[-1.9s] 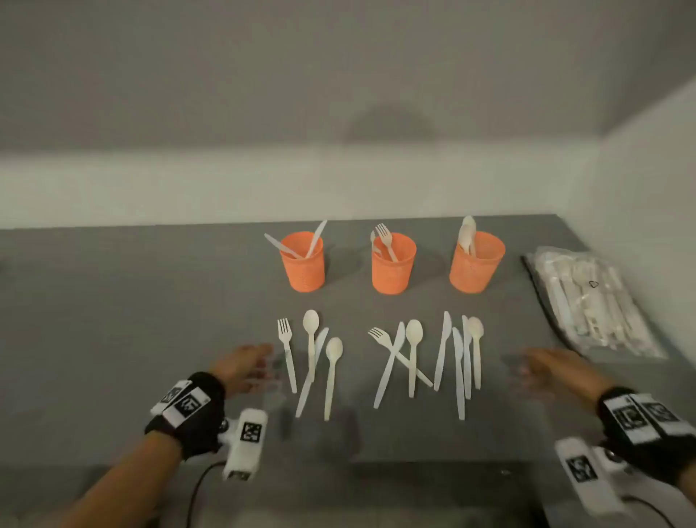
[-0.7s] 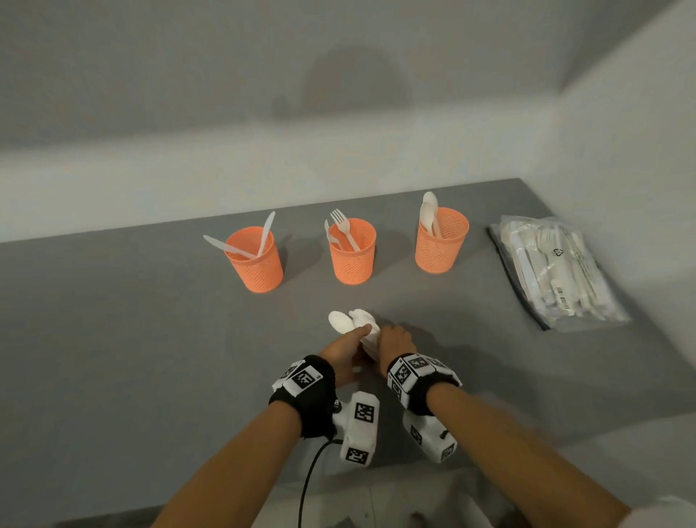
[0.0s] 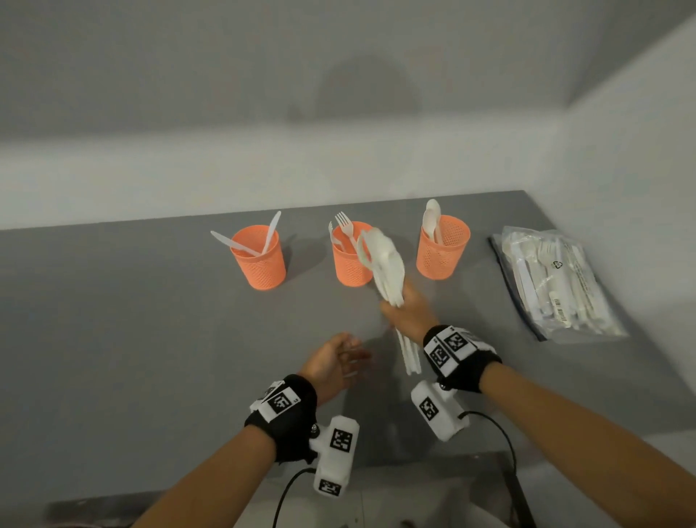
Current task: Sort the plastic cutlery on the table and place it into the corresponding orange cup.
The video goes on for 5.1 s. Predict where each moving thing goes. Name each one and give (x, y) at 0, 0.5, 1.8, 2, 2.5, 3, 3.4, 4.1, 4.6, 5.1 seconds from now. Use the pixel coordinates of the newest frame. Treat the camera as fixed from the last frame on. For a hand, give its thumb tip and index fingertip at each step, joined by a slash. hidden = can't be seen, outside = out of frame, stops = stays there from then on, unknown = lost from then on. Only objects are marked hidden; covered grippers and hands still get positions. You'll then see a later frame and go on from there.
bunch of white plastic cutlery: (394, 294) (374, 274) (413, 318) (409, 314) (372, 290) (344, 296) (342, 270) (361, 282) (366, 277) (365, 276)
bunch of white plastic knives: hidden hidden hidden hidden (318, 269) (314, 305) (317, 237) (308, 253) (309, 261) (313, 240)
left hand: (350, 334)/(365, 344) (357, 315)/(388, 324) (378, 261)/(385, 275) (375, 262)/(382, 274) (310, 244)/(322, 251) (355, 263)/(356, 274) (354, 251)/(347, 246) (332, 235)/(333, 245) (314, 243)/(326, 260) (341, 228)/(338, 234)
right hand: (383, 305)/(382, 280) (355, 287)/(361, 268) (389, 321)/(375, 315) (385, 311)/(372, 308) (347, 294)/(337, 288) (319, 295)/(324, 307) (326, 299)/(326, 294) (346, 279)/(326, 281) (344, 272)/(330, 277) (342, 271)/(334, 277)

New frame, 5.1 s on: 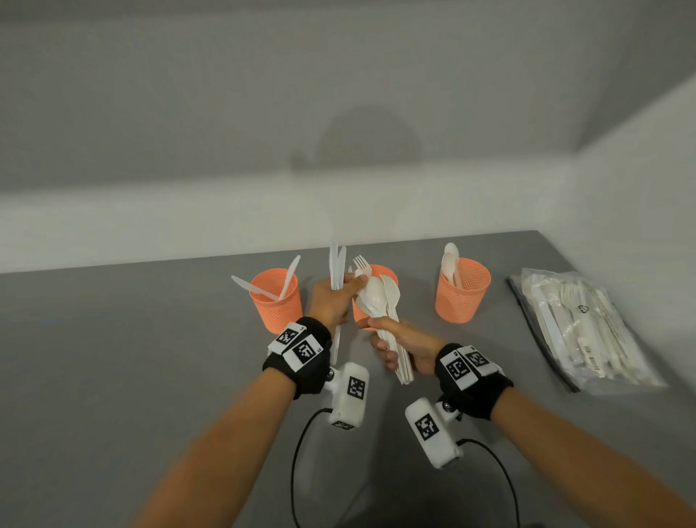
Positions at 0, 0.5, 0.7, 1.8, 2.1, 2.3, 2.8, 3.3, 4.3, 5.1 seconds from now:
bunch of white plastic cutlery: (388, 324) (382, 311) (387, 309) (370, 300) (369, 301) (371, 310) (372, 316) (384, 325) (391, 318) (390, 317)
bunch of white plastic knives: (337, 288) (339, 303) (316, 295) (276, 279) stops
bunch of white plastic forks: hidden hidden hidden hidden hidden hidden hidden (345, 316) (345, 299) (356, 311)
left hand: (364, 275)/(361, 281) (352, 284)/(357, 302) (307, 265)/(321, 277) (340, 259)/(339, 273) (363, 284)/(369, 295) (352, 293)/(367, 307) (366, 287)/(366, 309) (375, 287)/(375, 301) (370, 285)/(365, 284) (367, 297)/(370, 300)
right hand: (366, 319)/(357, 325) (359, 300)/(352, 313) (364, 306)/(362, 321) (367, 309)/(368, 302) (358, 316)/(368, 303) (355, 324)/(366, 306) (366, 309)/(354, 322) (387, 291)/(358, 322) (383, 305)/(361, 311) (379, 301)/(370, 311)

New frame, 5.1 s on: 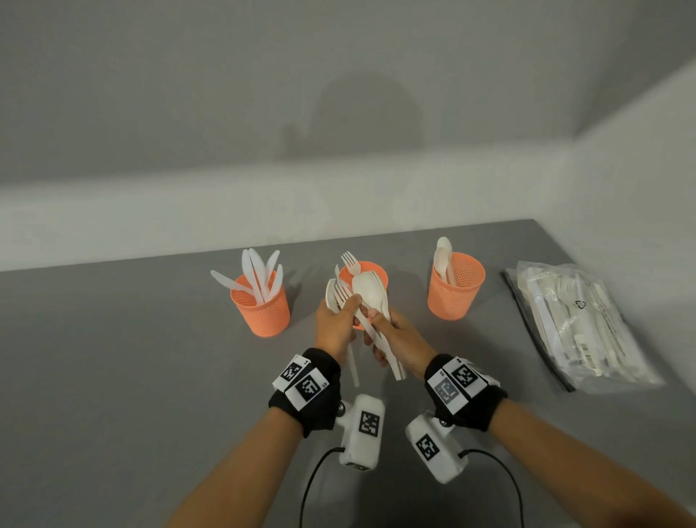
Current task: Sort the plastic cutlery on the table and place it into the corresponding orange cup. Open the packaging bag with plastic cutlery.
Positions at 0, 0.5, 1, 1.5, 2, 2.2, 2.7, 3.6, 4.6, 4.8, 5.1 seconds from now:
bunch of white plastic cutlery: (380, 319) (467, 244) (469, 243) (445, 263) (445, 263) (445, 263) (445, 263) (445, 263) hidden hidden hidden
bunch of white plastic forks: (344, 314) (335, 257) (360, 263) (354, 273) (348, 283) (348, 283) (348, 283) (348, 283) hidden hidden hidden
clear zip bag of cutlery: (580, 326) (580, 326) (580, 326) (580, 326) (580, 326) hidden hidden hidden hidden (431, 415) (434, 419)
left hand: (355, 298)/(358, 301) (333, 225)/(347, 247) (367, 243)/(370, 254) (376, 248)/(387, 242) unknown
right hand: (367, 304)/(358, 314) (456, 240)/(451, 235) (452, 254)/(459, 247) (461, 242)/(462, 230) unknown

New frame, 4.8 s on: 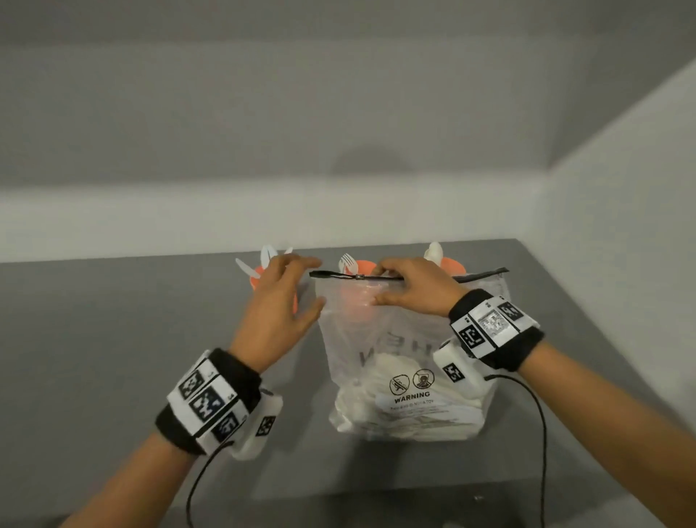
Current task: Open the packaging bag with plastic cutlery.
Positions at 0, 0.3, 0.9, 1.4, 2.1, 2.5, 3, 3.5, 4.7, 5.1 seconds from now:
clear zip bag of cutlery: (408, 359) (409, 360) (409, 359) (411, 366) (418, 367) (413, 373) (414, 379) (409, 389) (407, 402) (418, 400)
left hand: (323, 301)/(322, 265) (350, 276)/(357, 271) (337, 274)/(341, 272) (360, 273)/(351, 287) (361, 337)/(344, 330) (356, 317)/(367, 317) (369, 335)/(370, 339) (359, 353)/(365, 361) (364, 370)/(378, 381) (376, 359)/(362, 342)
right hand: (368, 302)/(371, 282) (360, 280)/(362, 271) (505, 265)/(509, 267) (467, 286)/(477, 295) (481, 260)/(480, 285) (484, 300)/(474, 291) (447, 365)/(447, 369) (453, 351)/(442, 358) (424, 414)/(423, 410) (472, 363)/(442, 379)

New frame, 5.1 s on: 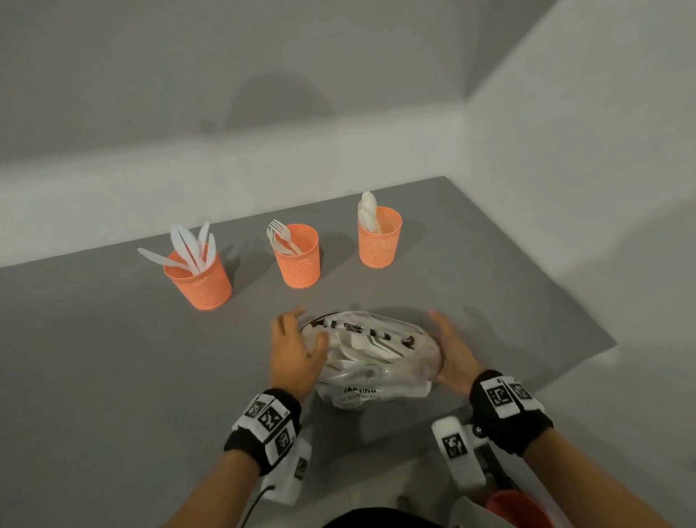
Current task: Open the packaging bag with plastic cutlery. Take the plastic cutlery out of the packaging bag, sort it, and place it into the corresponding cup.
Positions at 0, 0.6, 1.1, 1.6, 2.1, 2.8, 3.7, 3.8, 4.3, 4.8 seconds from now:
clear zip bag of cutlery: (372, 357) (367, 348) (366, 355) (363, 343) (383, 336) (469, 296) (466, 289) (467, 290) (483, 291) (483, 291)
bunch of white plastic cutlery: hidden hidden hidden hidden hidden (466, 283) (469, 268) (469, 268) (438, 240) (324, 274)
left hand: (324, 327)/(306, 312) (325, 296)/(327, 322) (324, 368)/(349, 345) (315, 357)/(318, 351) (334, 342)/(337, 312) (430, 272)/(441, 250) (428, 262)/(437, 245) (429, 263)/(436, 246) (393, 269)/(417, 286) (318, 263)/(318, 275)
right hand: (418, 310)/(393, 330) (407, 299)/(419, 330) (396, 373)/(370, 342) (407, 357)/(406, 350) (385, 359)/(393, 316) (456, 304)/(466, 273) (468, 288)/(465, 270) (467, 283)/(466, 269) (419, 240)/(423, 235) (305, 279)/(305, 279)

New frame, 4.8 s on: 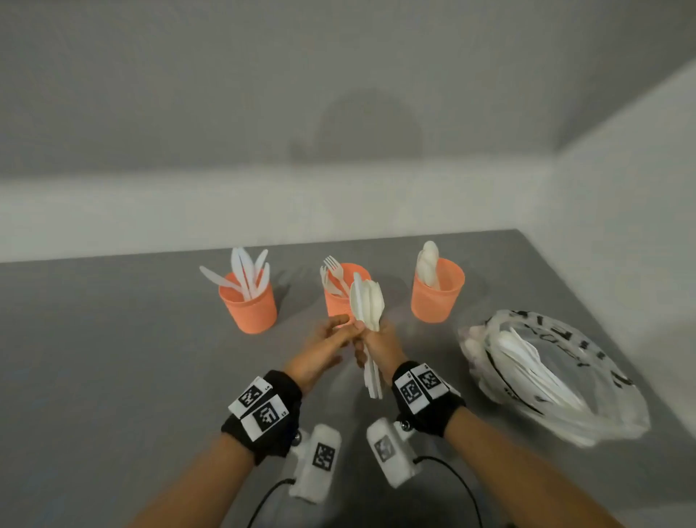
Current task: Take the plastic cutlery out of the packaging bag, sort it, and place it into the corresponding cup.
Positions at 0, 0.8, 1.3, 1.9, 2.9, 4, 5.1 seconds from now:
bunch of white plastic cutlery: (370, 329) (319, 323) (329, 321) (332, 318) (340, 314) (344, 317) (353, 321)
white plastic knife: hidden (303, 312) (285, 294) (244, 277) (233, 270) stops
white plastic fork: hidden hidden hidden hidden hidden (312, 296) (321, 316)
left hand: (366, 321)/(363, 330) (296, 274)/(299, 279) (248, 247)/(255, 252) (235, 254)/(238, 250) (328, 288)/(334, 302) (345, 276)/(341, 280) (322, 298)/(332, 306)
right hand: (350, 329)/(349, 331) (298, 322)/(301, 327) (313, 318)/(311, 328) (312, 317)/(318, 325) (321, 308)/(320, 321) (332, 321)/(327, 326) (348, 302)/(328, 320)

